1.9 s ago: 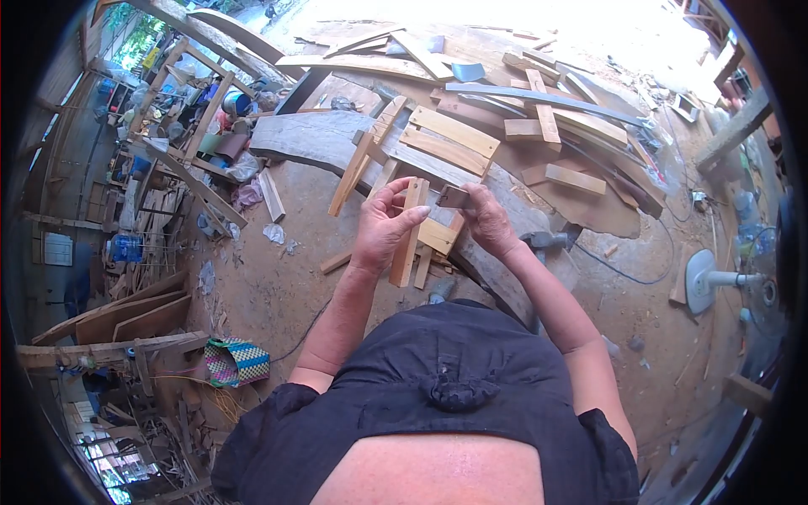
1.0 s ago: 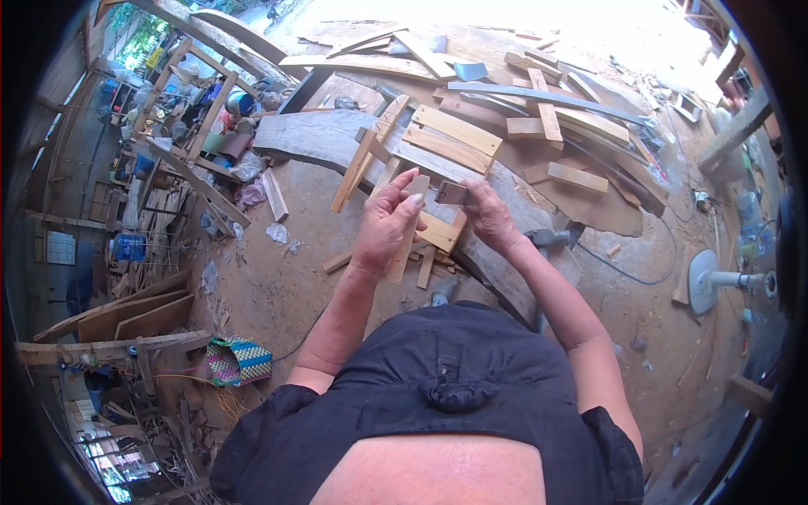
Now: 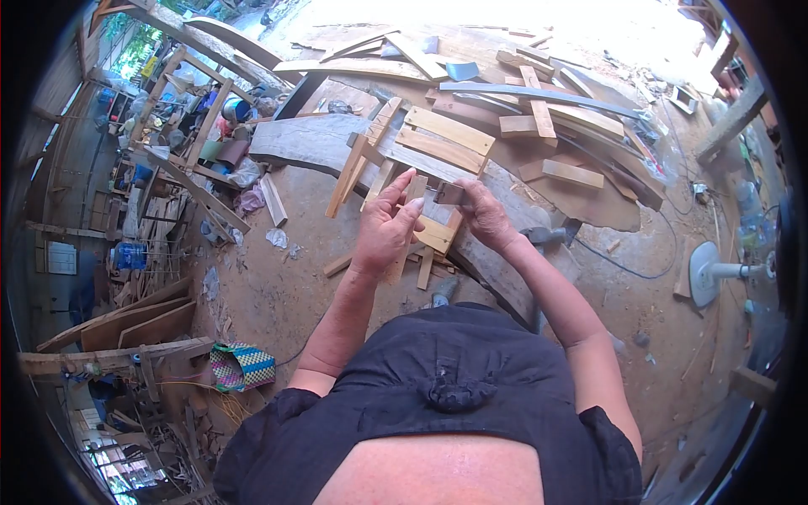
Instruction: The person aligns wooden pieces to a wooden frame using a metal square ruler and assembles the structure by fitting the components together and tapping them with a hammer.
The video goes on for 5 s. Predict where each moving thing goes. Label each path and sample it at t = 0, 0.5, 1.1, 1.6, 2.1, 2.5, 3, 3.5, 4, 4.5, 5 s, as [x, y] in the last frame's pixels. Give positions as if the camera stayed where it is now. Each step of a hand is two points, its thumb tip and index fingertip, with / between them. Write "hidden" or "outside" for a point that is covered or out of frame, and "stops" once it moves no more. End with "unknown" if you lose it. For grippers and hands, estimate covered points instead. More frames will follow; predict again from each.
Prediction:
light wooden block: [405, 232] [406, 229] [393, 226] [443, 251] [481, 263] [485, 253] [481, 260] [487, 249] [487, 232] stops
dark flat wooden slat: [449, 194] [451, 193] [437, 193] [486, 221] [518, 228] [518, 215] [520, 217] [518, 211] [521, 218] [525, 225] [524, 224]
left hand: [421, 203]/[415, 172] [419, 198]/[415, 168] [393, 193]/[394, 173] [446, 219]/[449, 212] [489, 232]/[489, 228] [490, 222]/[490, 216] [488, 222]/[486, 210] [490, 215]/[485, 208] [496, 235]/[489, 218] [492, 221]/[489, 218] [496, 221]/[487, 209]
right hand: [463, 207]/[457, 183] [462, 205]/[457, 182] [466, 216]/[457, 179] [518, 242]/[505, 205] [546, 251]/[536, 224] [549, 232]/[537, 209] [551, 237]/[540, 213] [549, 221]/[539, 207] [549, 238]/[540, 213] [549, 248]/[541, 221] [550, 249]/[541, 220]

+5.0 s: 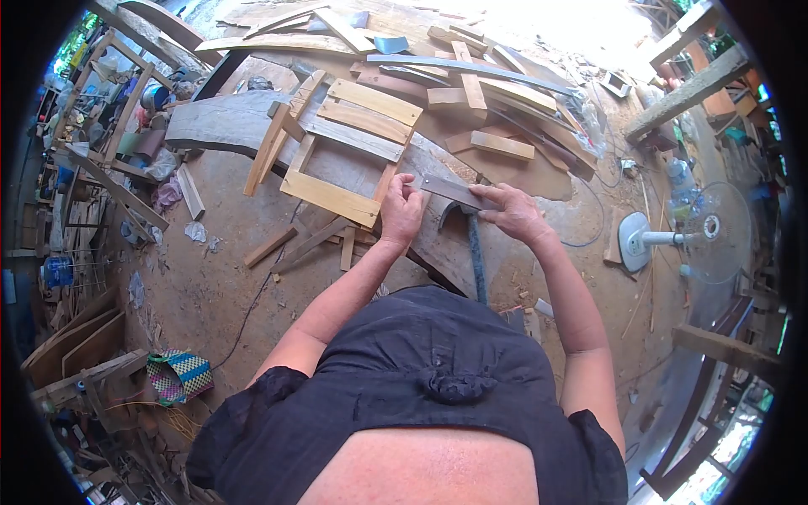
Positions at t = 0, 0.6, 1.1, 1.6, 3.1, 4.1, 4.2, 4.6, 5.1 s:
light wooden block: [415, 202] [437, 190] [437, 190] [430, 191] [413, 204] stops
dark flat wooden slat: [457, 193] [469, 196] [470, 195] [466, 205] [474, 224] stops
claw hammer with blue handle: [473, 236] [473, 236] [473, 236] [473, 236] [487, 235] [538, 194] [519, 182] [478, 189] [476, 187]
left hand: [426, 192]/[415, 180] [434, 199]/[434, 186] [434, 199]/[436, 182] [430, 193]/[423, 171] [468, 201]/[471, 211] stops
right hand: [485, 218]/[475, 188] [486, 227]/[486, 199] [486, 223]/[488, 201] [475, 236]/[481, 205] [488, 285]/[497, 267] [548, 221]/[544, 220] [535, 212]/[529, 204] [498, 210]/[495, 202] [498, 209]/[496, 200]

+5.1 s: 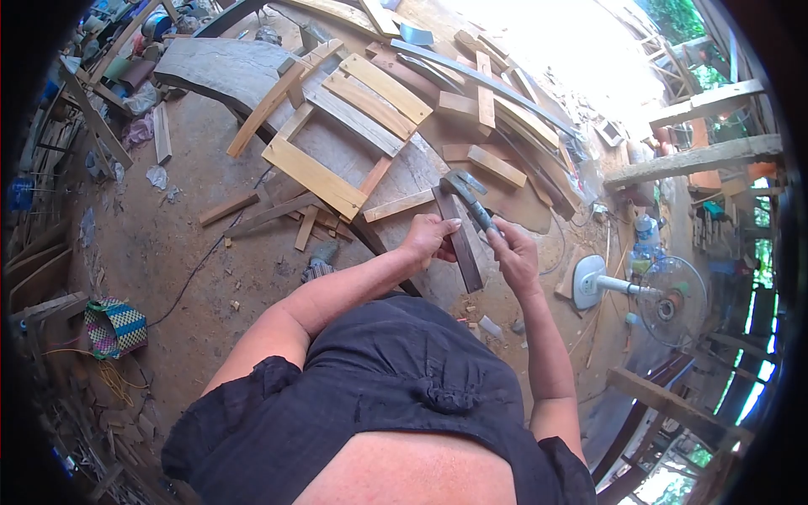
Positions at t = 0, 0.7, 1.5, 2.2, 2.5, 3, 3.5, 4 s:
right hand: [489, 234]/[488, 223] [497, 232]/[492, 222] [494, 234]/[487, 226] [493, 238]/[485, 231] [481, 237]/[477, 232] [490, 229]/[482, 226] [485, 235]/[477, 231] [491, 236]/[480, 240]

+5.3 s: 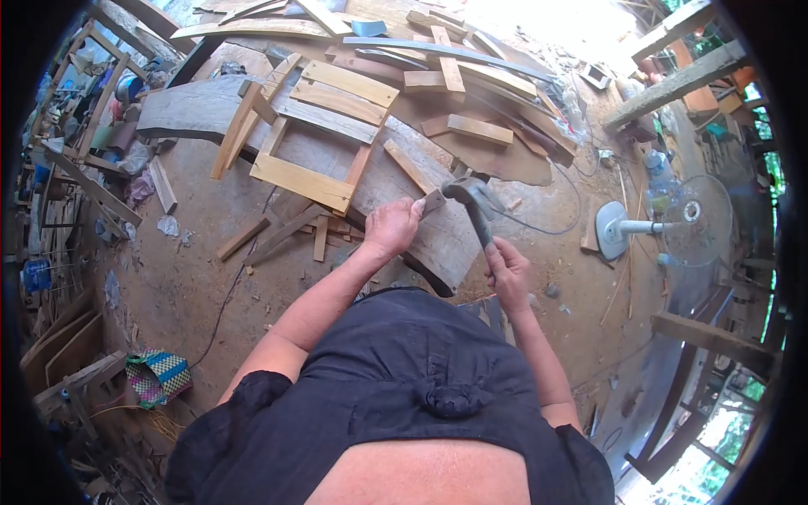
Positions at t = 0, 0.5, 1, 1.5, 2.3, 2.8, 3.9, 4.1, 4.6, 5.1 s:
claw hammer with blue handle: [478, 218] [470, 212] [466, 208] [463, 204] [476, 217] [469, 224] [478, 213] [472, 219] stops
left hand: [422, 202]/[409, 215] [422, 201]/[411, 215] [421, 201]/[412, 215] [420, 199]/[410, 213] [434, 213]/[417, 209] stops
right hand: [488, 246]/[484, 240] [486, 238]/[483, 229] [481, 234]/[476, 227] [476, 229]/[471, 227] [489, 243]/[482, 243] [490, 251]/[484, 247] [489, 246]/[483, 242] stops

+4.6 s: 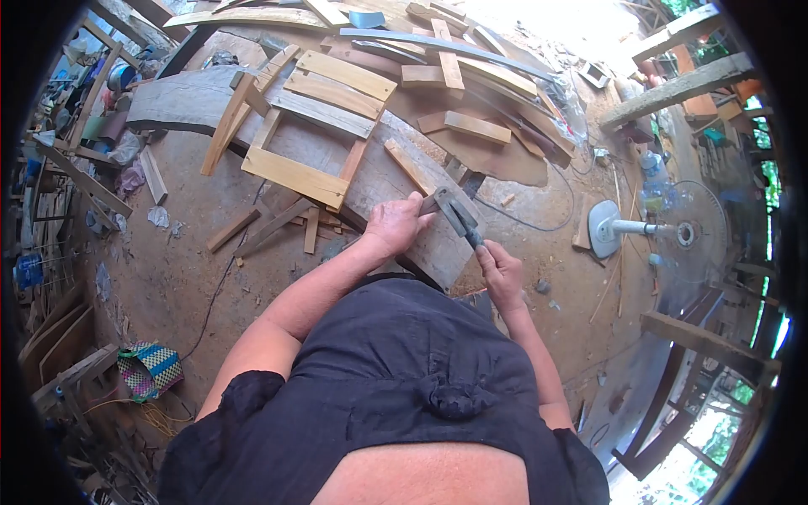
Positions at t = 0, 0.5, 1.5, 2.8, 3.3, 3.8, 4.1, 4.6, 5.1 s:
light wooden block: [409, 167] [409, 167] [422, 155] [373, 132] [320, 166] [338, 222] [316, 192] [330, 179] [375, 193]
dark flat wooden slat: [425, 206] [426, 206] [437, 198] [434, 174] [389, 174] [381, 162] [365, 148] [371, 143] [408, 155]
claw hammer with blue handle: [466, 223] [466, 224] [498, 217] [457, 192] stops
left hand: [435, 216]/[412, 209] [434, 215]/[413, 208] [447, 213]/[423, 207] [391, 163]/[402, 155] [351, 197]/[369, 184] [305, 188]/[297, 171] [330, 193]/[325, 154] [346, 182]/[340, 139] [375, 183]/[376, 146]
right hand: [482, 248]/[481, 244] [481, 248]/[479, 241] [495, 245]/[494, 238] [495, 219]/[491, 198] [470, 168]/[459, 157] [452, 150]/[441, 148] [414, 139]/[403, 141] [388, 139]/[386, 137] [368, 160]/[381, 144]

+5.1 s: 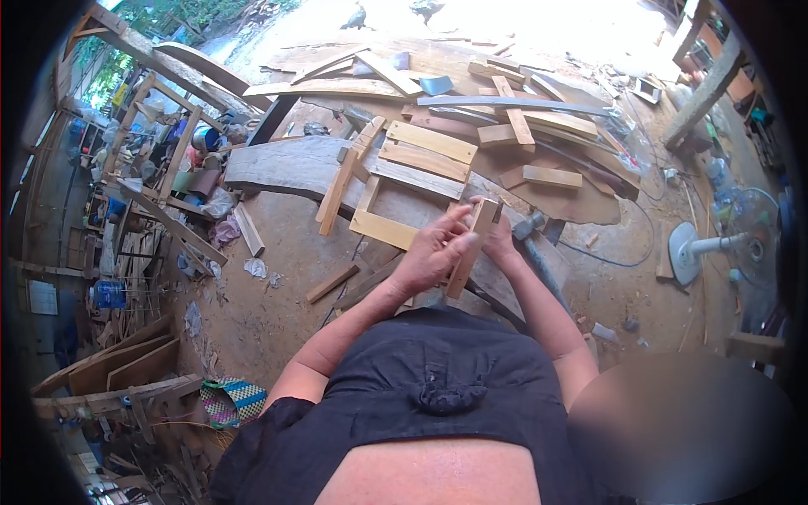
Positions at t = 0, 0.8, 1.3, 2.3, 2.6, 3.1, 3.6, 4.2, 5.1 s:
light wooden block: [471, 247] [477, 251] [491, 242] [370, 106] [285, 126] [275, 153] [296, 181] [310, 169] [302, 112]
dark flat wooden slat: [495, 212] [503, 219] [505, 207] [426, 84] [350, 102] [339, 126] [358, 156] [366, 154] [362, 118]
slatted wooden frame: [415, 184] [415, 184] [395, 157] [411, 194] [407, 212] [395, 225] [413, 240] [418, 224] [397, 228]
left hand: [471, 240]/[469, 209] [452, 234]/[438, 222] [384, 175]/[390, 179] [367, 186]/[387, 195] [374, 198]/[390, 198] [377, 207]/[398, 211] [399, 229]/[422, 228] [393, 245]/[418, 226] [383, 222]/[407, 203]
right hand: [462, 219]/[472, 204] [467, 210]/[480, 195] [475, 202]/[487, 190] [426, 165]/[434, 139] [382, 166]/[396, 155] [373, 184]/[392, 171] [388, 212]/[412, 182] [388, 209]/[417, 196] [375, 177]/[396, 177]

